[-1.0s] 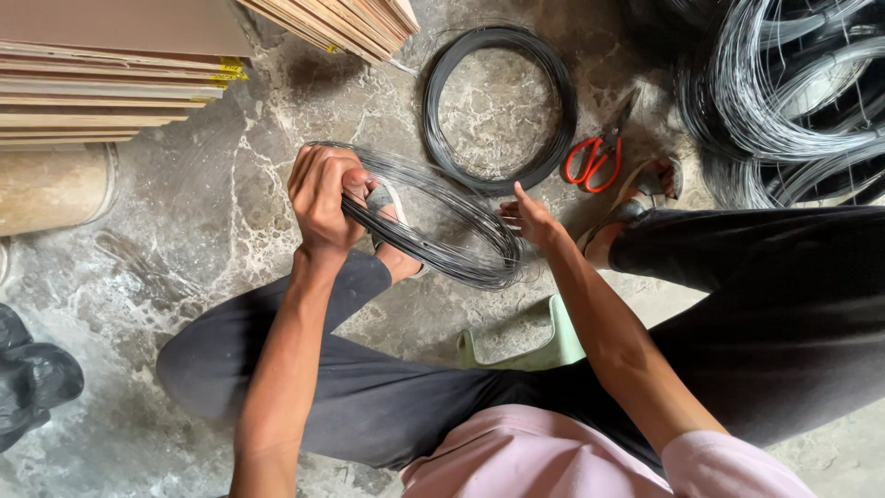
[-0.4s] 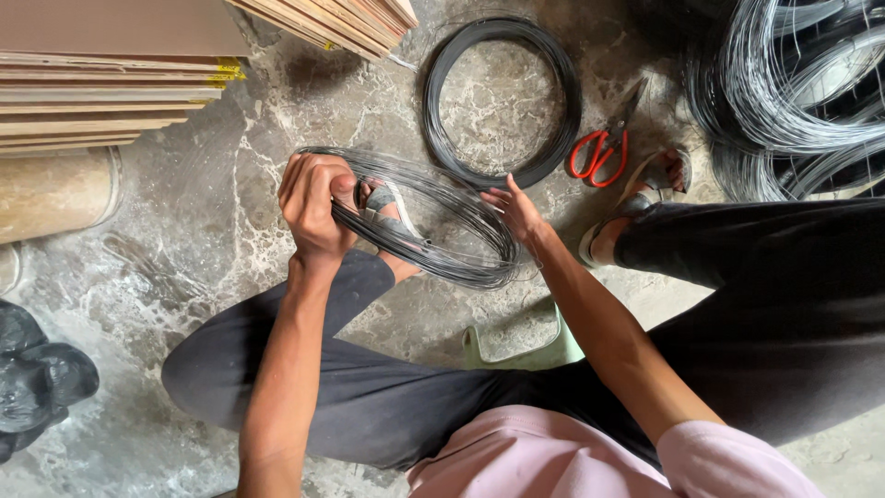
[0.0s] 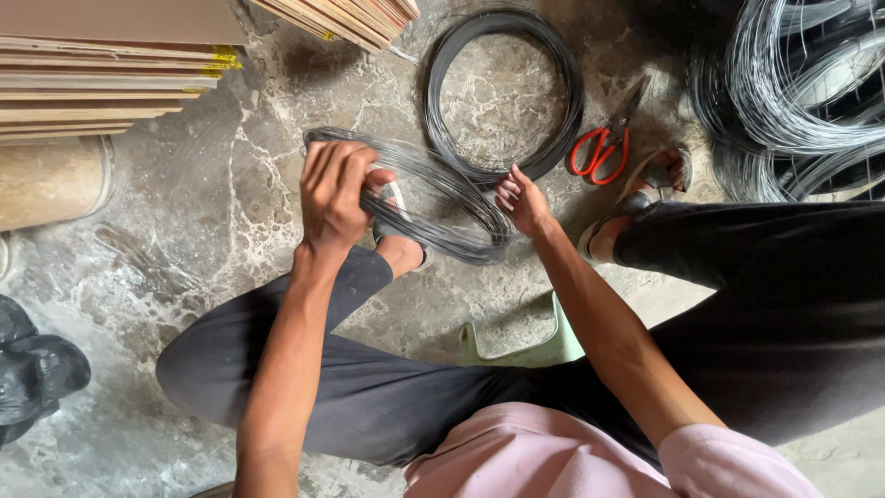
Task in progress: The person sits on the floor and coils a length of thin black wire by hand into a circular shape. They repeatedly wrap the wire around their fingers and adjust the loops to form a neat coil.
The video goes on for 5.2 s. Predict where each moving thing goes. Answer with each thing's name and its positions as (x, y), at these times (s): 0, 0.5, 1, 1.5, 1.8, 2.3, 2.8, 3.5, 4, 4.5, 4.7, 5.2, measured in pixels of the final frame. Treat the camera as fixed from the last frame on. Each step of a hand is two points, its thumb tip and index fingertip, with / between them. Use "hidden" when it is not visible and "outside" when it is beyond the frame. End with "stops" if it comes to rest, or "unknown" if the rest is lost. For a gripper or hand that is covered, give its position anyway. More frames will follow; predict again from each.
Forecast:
loose coil of thin black wire: (411, 198) (441, 199) (435, 192) (403, 178) (421, 192) (411, 187) (414, 178) (434, 231) (438, 193) (444, 204) (456, 211) (453, 200)
left hand: (395, 174)/(377, 164) (446, 191)/(428, 162) (429, 168)/(421, 122) (412, 156)/(381, 159) (413, 161)/(377, 164) (407, 157)/(377, 117) (391, 145)/(385, 154) (392, 197)/(379, 186) (428, 180)/(419, 132) (434, 195)/(417, 137) (446, 200)/(439, 147) (464, 200)/(477, 151)
right hand: (513, 165)/(507, 179) (555, 137)/(543, 135) (496, 191)/(468, 164) (574, 78)/(584, 64) (533, 129)/(562, 106) (527, 114)/(518, 101) (516, 155)/(502, 148) (515, 192)/(520, 196) (579, 115)/(572, 122) (531, 156)/(518, 185) (527, 155)/(524, 171) (591, 90)/(574, 89)

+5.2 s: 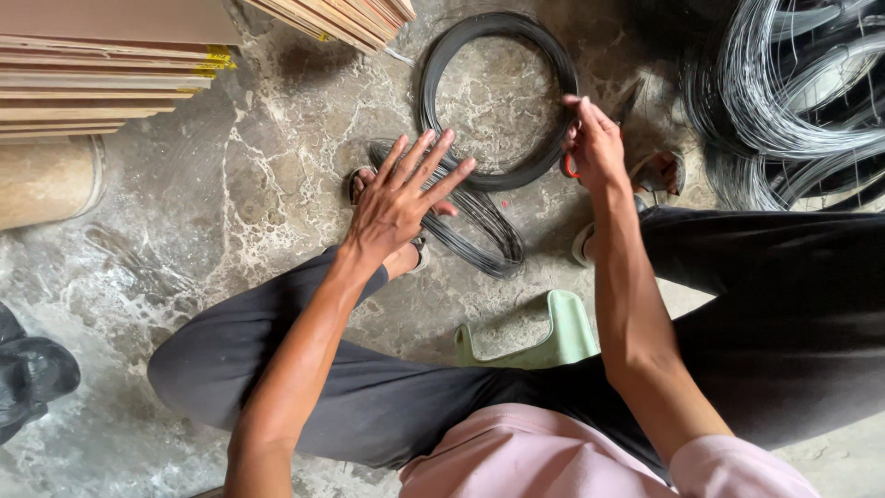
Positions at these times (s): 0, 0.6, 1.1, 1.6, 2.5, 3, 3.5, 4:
loose coil of thin black wire: (448, 209) (444, 215) (438, 203) (440, 201) (454, 221) (449, 168) (455, 207) (429, 201)
left hand: (459, 209)/(472, 160) (453, 199)/(462, 156) (452, 193)/(462, 176) (451, 196)/(445, 186) (473, 227)/(480, 219) (462, 220)/(493, 207) (432, 184)/(439, 157) (426, 178)/(412, 166)
right hand: (585, 98)/(567, 97) (489, 229)/(476, 220) (443, 235)/(453, 235) (565, 124)/(613, 111) (411, 187)/(405, 215) (457, 159)/(461, 174) (429, 209)/(442, 226) (461, 162)/(460, 136)

